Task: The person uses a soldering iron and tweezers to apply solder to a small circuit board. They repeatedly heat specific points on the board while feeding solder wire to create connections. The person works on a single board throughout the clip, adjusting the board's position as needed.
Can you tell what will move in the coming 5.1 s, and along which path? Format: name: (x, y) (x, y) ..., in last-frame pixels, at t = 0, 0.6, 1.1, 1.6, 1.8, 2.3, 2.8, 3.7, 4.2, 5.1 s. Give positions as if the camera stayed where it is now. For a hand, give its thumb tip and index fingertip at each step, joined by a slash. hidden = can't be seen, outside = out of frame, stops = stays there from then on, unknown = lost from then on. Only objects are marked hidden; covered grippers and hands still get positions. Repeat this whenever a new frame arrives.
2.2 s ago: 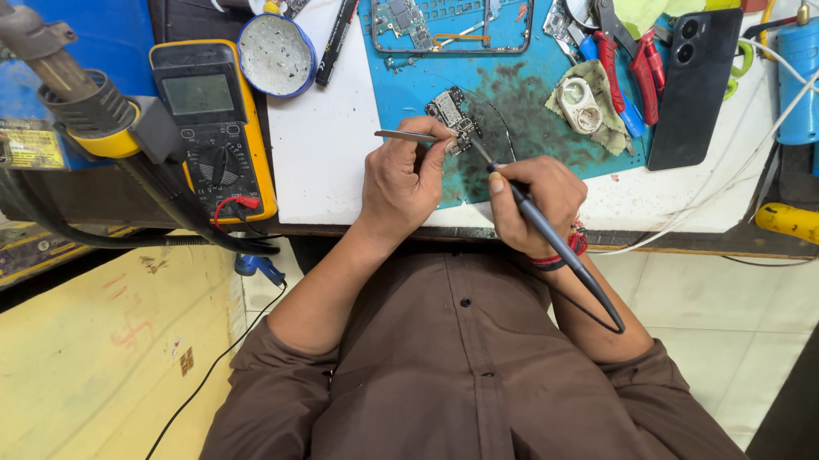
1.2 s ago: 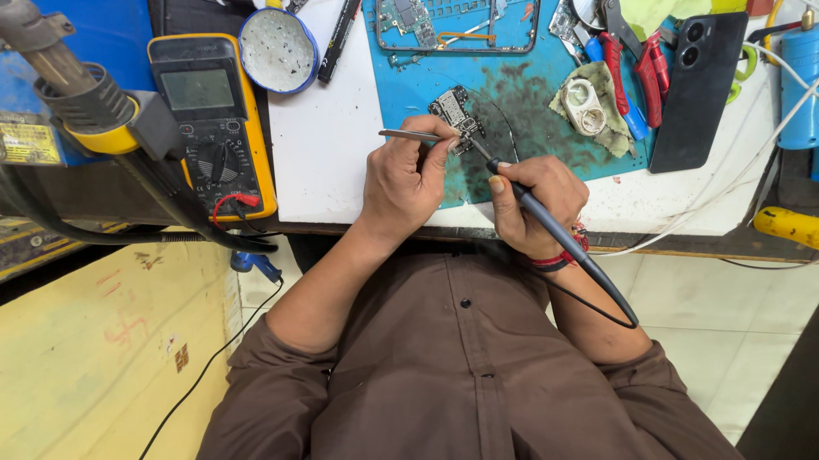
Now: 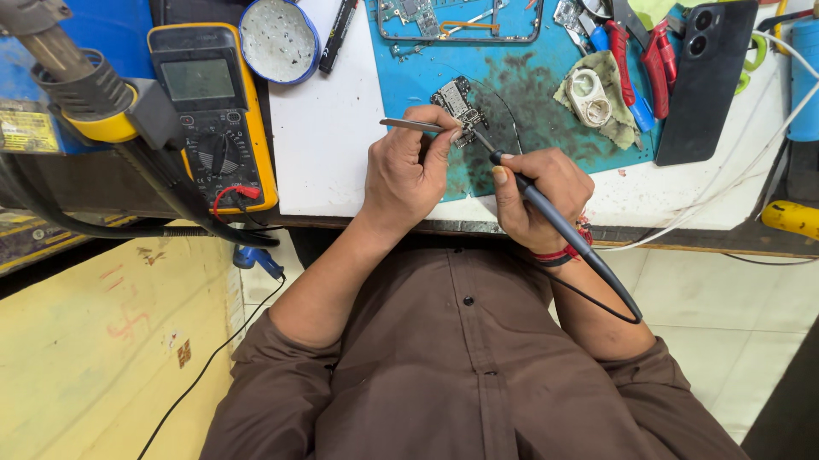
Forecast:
dark blue-grey soldering iron: (545, 208) (548, 210) (549, 211) (548, 205) (532, 207) (536, 214) (536, 216) (534, 207) (489, 166) (507, 170)
metal tweezers: (420, 126) (420, 125) (419, 125) (420, 128) (422, 128) (424, 129) (423, 130) (407, 123) (362, 131) (243, 75)
small circuit board: (458, 109) (458, 109) (458, 109) (458, 109) (458, 109) (458, 109) (458, 109) (458, 109) (444, 127) (447, 129)
left hand: (454, 129)/(445, 122) (455, 129)/(449, 122) (455, 128)/(449, 121) (457, 130)/(451, 123) (457, 134)/(450, 125) (457, 132)/(453, 124) (458, 134)/(453, 125) (448, 127)/(442, 117) (407, 128)/(393, 113) (275, 49)/(268, 46)
right hand: (497, 164)/(509, 163) (500, 163)/(510, 164) (502, 164)/(511, 164) (500, 167)/(521, 159) (500, 173)/(519, 165) (498, 174)/(512, 172) (498, 175)/(511, 173) (501, 158)/(511, 142) (478, 140)/(469, 113) (472, 138)/(490, 111)

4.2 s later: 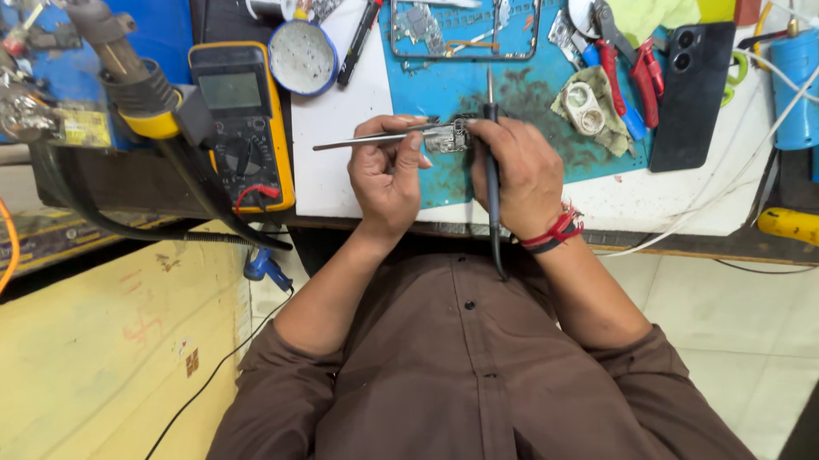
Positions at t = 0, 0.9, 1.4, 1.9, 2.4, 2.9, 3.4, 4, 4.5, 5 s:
dark blue-grey soldering iron: (491, 172) (509, 176) (566, 193) (547, 202) (545, 202) (540, 203) (534, 212) stops
metal tweezers: (374, 139) (268, 88) (402, 125) (418, 135) stops
left hand: (415, 138)/(402, 124) (298, 65)/(291, 63) (440, 124)/(435, 119) (452, 130)/(450, 127) stops
right hand: (481, 148)/(473, 123) (476, 147)/(492, 121) (529, 158)/(537, 142) (504, 163)/(510, 159) (502, 163)/(510, 159) (500, 166)/(507, 162) (497, 172)/(502, 165) stops

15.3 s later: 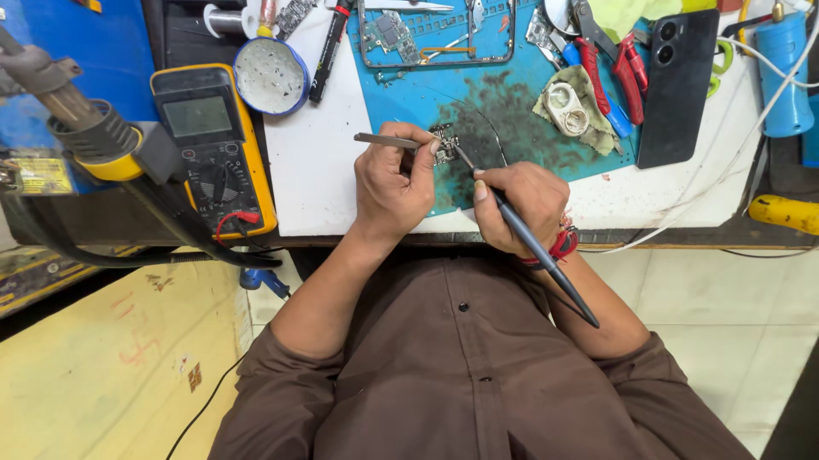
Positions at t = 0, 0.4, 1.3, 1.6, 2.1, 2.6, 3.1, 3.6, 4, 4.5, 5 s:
dark blue-grey soldering iron: (518, 227) (533, 200) (537, 209) (538, 209) (543, 211) (551, 214) stops
right hand: (482, 182)/(483, 176) (495, 158)/(502, 144) (491, 172)/(497, 169) (494, 172)/(499, 169) (495, 173)/(500, 170) (502, 176)/(508, 176) stops

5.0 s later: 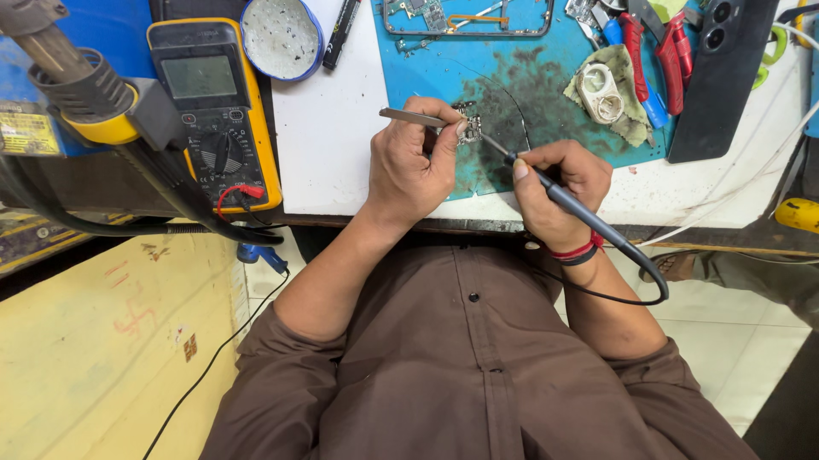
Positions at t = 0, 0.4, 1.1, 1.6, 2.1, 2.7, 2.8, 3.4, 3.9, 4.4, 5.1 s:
dark blue-grey soldering iron: (571, 203) (571, 203) (561, 213) (561, 213) (559, 213) (557, 213) (556, 213) (558, 203) (520, 197) (550, 178) (551, 198)
metal tweezers: (422, 119) (422, 118) (420, 119) (421, 119) (421, 120) (421, 119) (421, 120) (422, 117) (409, 131) (398, 119) (411, 121)
small circuit board: (462, 126) (462, 126) (462, 126) (462, 126) (462, 126) (462, 126) (462, 126) (462, 126) (463, 141) stops
left hand: (463, 120)/(455, 118) (462, 119)/(454, 119) (461, 121)/(452, 121) (460, 121)/(453, 121) (461, 121)/(453, 121) (461, 121)/(452, 121) (461, 121)/(453, 121) (459, 120)/(450, 120) (455, 125)/(441, 117) (445, 116)/(432, 105) (451, 117)/(442, 115)
right hand: (521, 161)/(529, 160) (521, 161)/(529, 162) (515, 166)/(527, 166) (510, 165)/(522, 166) (509, 167)/(522, 168) (508, 166)/(519, 166) (508, 166)/(519, 166) (518, 155)/(527, 148) (497, 152)/(497, 133) (513, 138)/(535, 115) (498, 151)/(510, 150)

